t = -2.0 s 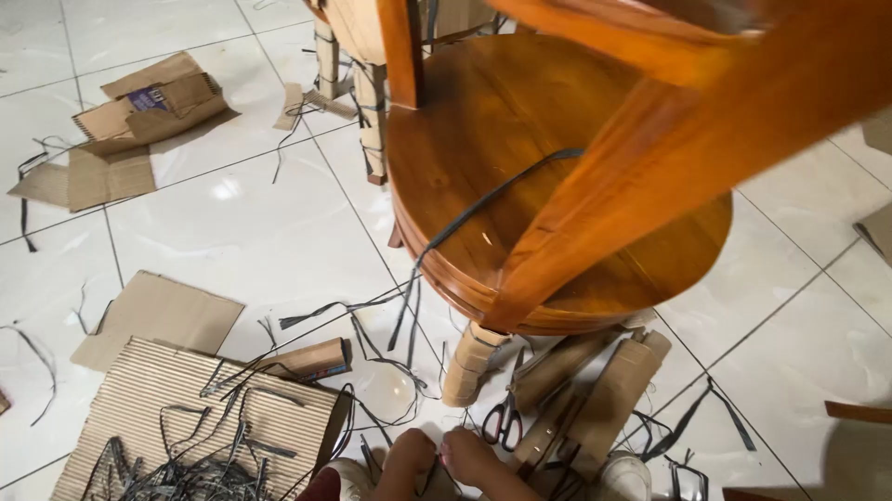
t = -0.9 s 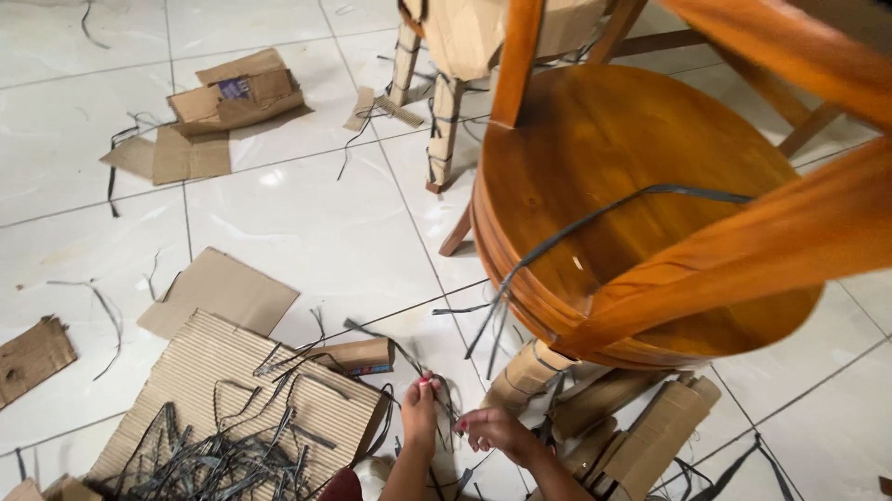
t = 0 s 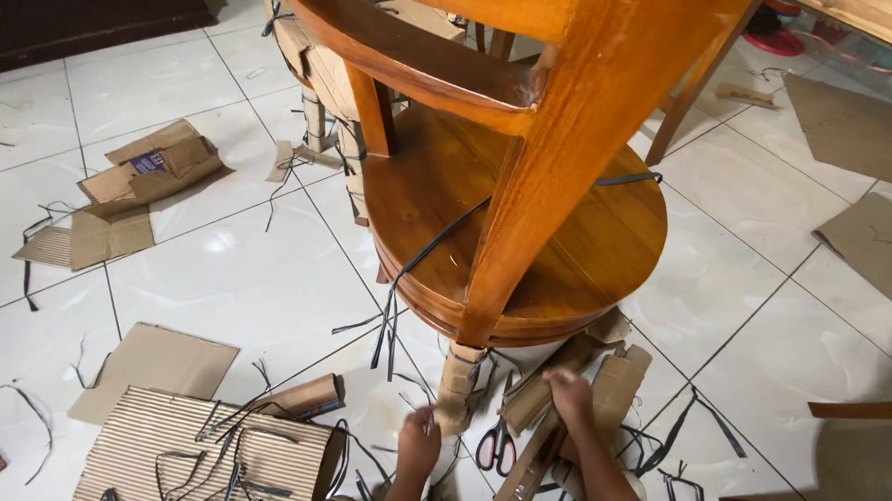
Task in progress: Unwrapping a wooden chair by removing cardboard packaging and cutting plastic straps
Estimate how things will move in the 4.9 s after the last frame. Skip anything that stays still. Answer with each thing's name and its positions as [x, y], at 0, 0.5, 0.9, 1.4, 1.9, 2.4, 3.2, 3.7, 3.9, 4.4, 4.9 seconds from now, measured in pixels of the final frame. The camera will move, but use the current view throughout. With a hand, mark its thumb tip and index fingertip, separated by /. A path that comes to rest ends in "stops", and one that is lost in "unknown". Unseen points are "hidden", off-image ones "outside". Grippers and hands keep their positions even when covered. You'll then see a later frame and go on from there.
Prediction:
thin black plastic strap: [435, 408] [445, 373] [449, 403] [462, 443] [460, 436] [451, 446] [459, 456] [456, 448] [461, 445] [451, 447] [475, 437]
left hand: [433, 428]/[434, 409] [430, 382]/[440, 370] [427, 407]/[433, 404] [439, 439]/[443, 443] [442, 442]/[441, 445] [445, 462]/[442, 465] [457, 452]/[453, 452] [454, 456]/[456, 459] [459, 462]/[459, 455] [438, 438]/[433, 456] [456, 468]/[464, 472]
right hand: [550, 375]/[545, 379] [479, 363]/[474, 355] [481, 392]/[477, 389] [485, 438]/[483, 433] [487, 440]/[472, 428] [472, 440]/[460, 434] [461, 462]/[457, 468] [456, 438]/[459, 444] [466, 442]/[462, 436] [469, 446]/[472, 458] [486, 410]/[499, 403]

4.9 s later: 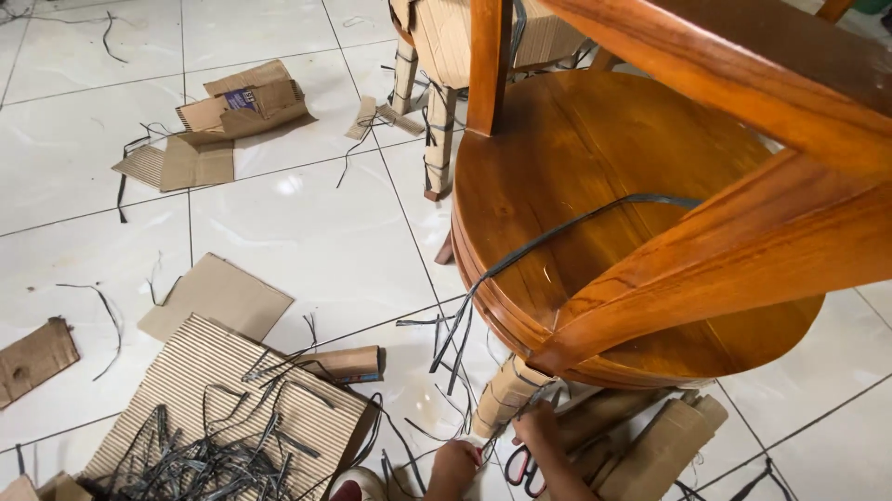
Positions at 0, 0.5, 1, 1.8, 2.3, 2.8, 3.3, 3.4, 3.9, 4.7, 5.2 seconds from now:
thin black plastic strap: [495, 440] [492, 428] [494, 436] [489, 436] [490, 438] [495, 427] [495, 423] [494, 425] [493, 419] [481, 412] [481, 412]
short black plastic strap: hidden hidden hidden hidden hidden hidden hidden hidden hidden [427, 429] [449, 438]
left hand: [470, 465]/[477, 471] [477, 430]/[477, 443] [481, 431]/[479, 428] [486, 441]/[487, 439] [482, 441]/[486, 442] [483, 434]/[482, 442] [485, 432]/[486, 434] [485, 431]/[477, 438] [476, 435]/[472, 437] [394, 439]/[404, 414] [444, 441]/[455, 446]
right hand: [513, 417]/[528, 413] [517, 414]/[515, 434] [507, 454]/[507, 461] [490, 442]/[494, 433] [494, 438]/[495, 433] [498, 434]/[503, 417] [497, 435]/[504, 415] [499, 440]/[501, 417] [513, 419]/[510, 418] [496, 449]/[487, 447] [461, 461]/[448, 420]

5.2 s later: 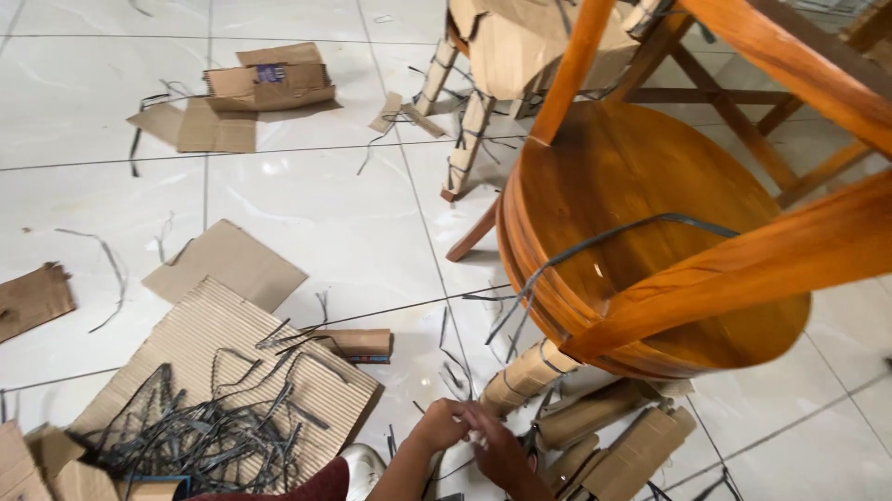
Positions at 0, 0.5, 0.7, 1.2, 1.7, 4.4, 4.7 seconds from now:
wooden chair with round seat: [655, 230] [655, 230] [655, 230] [655, 230] [681, 247] [583, 237] [567, 226]
short black plastic strap: [467, 424] [489, 434] [540, 468] [576, 377] [661, 441] hidden [568, 412]
left hand: [462, 427]/[472, 433] [458, 419]/[468, 431] [450, 425]/[455, 440] [533, 403]/[538, 406] [633, 379]/[572, 340] [504, 209]/[444, 187] [459, 279]/[473, 283]
right hand: [477, 447]/[469, 407] [514, 469]/[520, 463] [571, 472]/[566, 477] [603, 376]/[582, 364] [744, 383]/[668, 353] [518, 389]/[515, 389] [574, 402]/[575, 416]

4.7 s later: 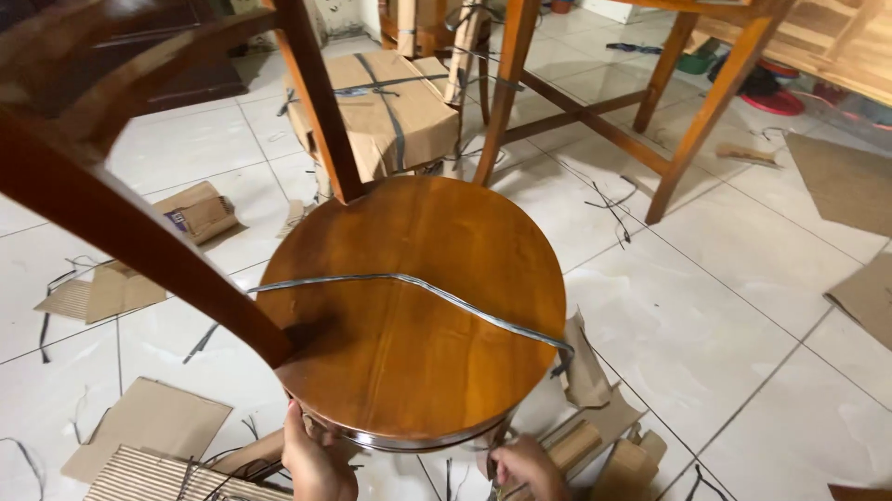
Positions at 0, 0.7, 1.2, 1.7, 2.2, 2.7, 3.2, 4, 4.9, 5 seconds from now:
wooden chair with round seat: [411, 299] [416, 302] [429, 296] [429, 288] [427, 284] [430, 269] [423, 276] stops
short black plastic strap: [492, 470] hidden hidden hidden hidden [547, 454] [517, 460] [618, 464] [511, 399] [510, 406]
curled corrugated cardboard piece: [578, 443] [578, 443] [578, 443] [578, 443] [578, 443] [578, 443] [581, 442] [666, 483] [469, 463] [476, 468]
left hand: [289, 408]/[315, 400] [306, 396]/[332, 380] [294, 365]/[325, 360] [286, 339]/[310, 335] [285, 339]/[306, 333] [375, 384]/[394, 384] outside/[493, 491] outside/[432, 469] [430, 460]/[385, 429] [437, 465]/[389, 446]
right hand: [496, 457]/[498, 473] [529, 357]/[517, 347] [521, 385]/[509, 377] [502, 391]/[490, 384] [504, 397]/[490, 390] [556, 466]/[550, 472] outside/[529, 489] [609, 482]/[602, 482] [507, 413]/[518, 389] [518, 423]/[513, 403]

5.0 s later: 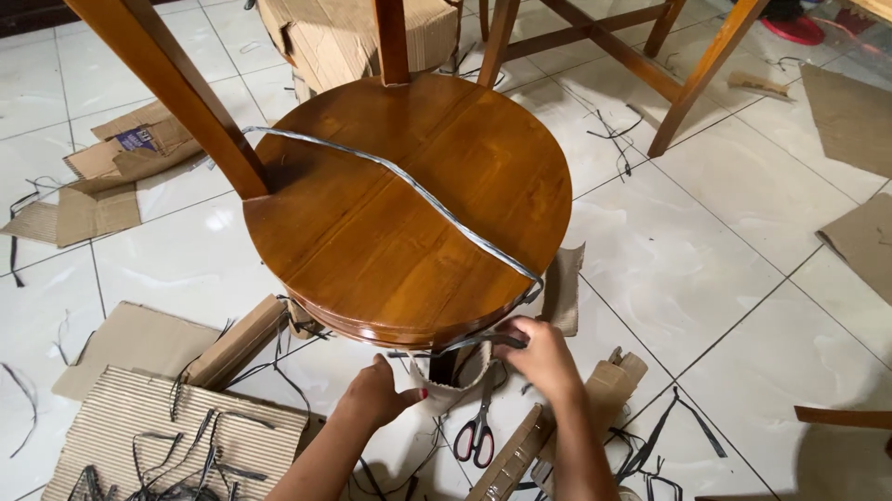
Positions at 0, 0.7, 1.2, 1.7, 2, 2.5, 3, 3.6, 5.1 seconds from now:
short black plastic strap: [495, 338] [496, 351] [468, 367] [449, 356] [440, 358] [436, 358] [433, 360] [452, 355] [434, 364]
curled corrugated cardboard piece: [449, 387] [441, 376] [429, 361] [421, 374] [421, 379] [421, 379] [419, 376] [434, 363] [432, 358]
left hand: [423, 394]/[377, 376] [428, 372]/[413, 361] [430, 378]/[429, 377] [421, 369]/[429, 375] [418, 371]/[430, 365] [416, 356]/[416, 351] [413, 364]/[420, 383] [436, 386]/[439, 375] [428, 378]/[425, 365]
right hand: [501, 354]/[498, 335] [471, 370]/[483, 351] [441, 366]/[471, 344] [434, 364]/[442, 342] [438, 370]/[453, 344] [454, 369]/[468, 352] [435, 370]/[433, 352] [452, 366]/[463, 356] [440, 374]/[447, 343]

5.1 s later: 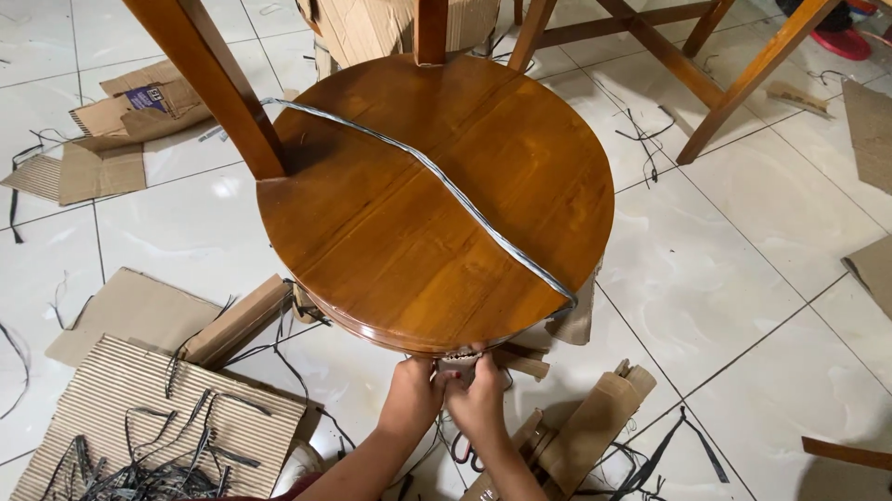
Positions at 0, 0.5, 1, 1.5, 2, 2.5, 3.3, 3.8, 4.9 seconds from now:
short black plastic strap: [449, 366] [443, 367] [439, 366] [435, 381] [448, 396] [466, 388] [471, 384] [458, 390] [457, 404]
curled corrugated cardboard piece: [457, 369] [451, 388] [449, 390] [452, 382] [461, 371] stops
left hand: [441, 380]/[440, 366] [433, 375]/[417, 370] [444, 375]/[437, 359] [429, 359]/[421, 358] [433, 366]/[436, 380] [454, 377]/[458, 385] [462, 379]/[454, 375] [459, 394]/[462, 383] [440, 391]/[442, 398]
right hand: [454, 377]/[465, 346] [464, 376]/[466, 364] [461, 378]/[456, 364] [447, 374]/[462, 354] [488, 371]/[484, 373] [497, 398]/[486, 399] [441, 442]/[453, 453] [470, 390]/[468, 390] [470, 399]/[489, 421]

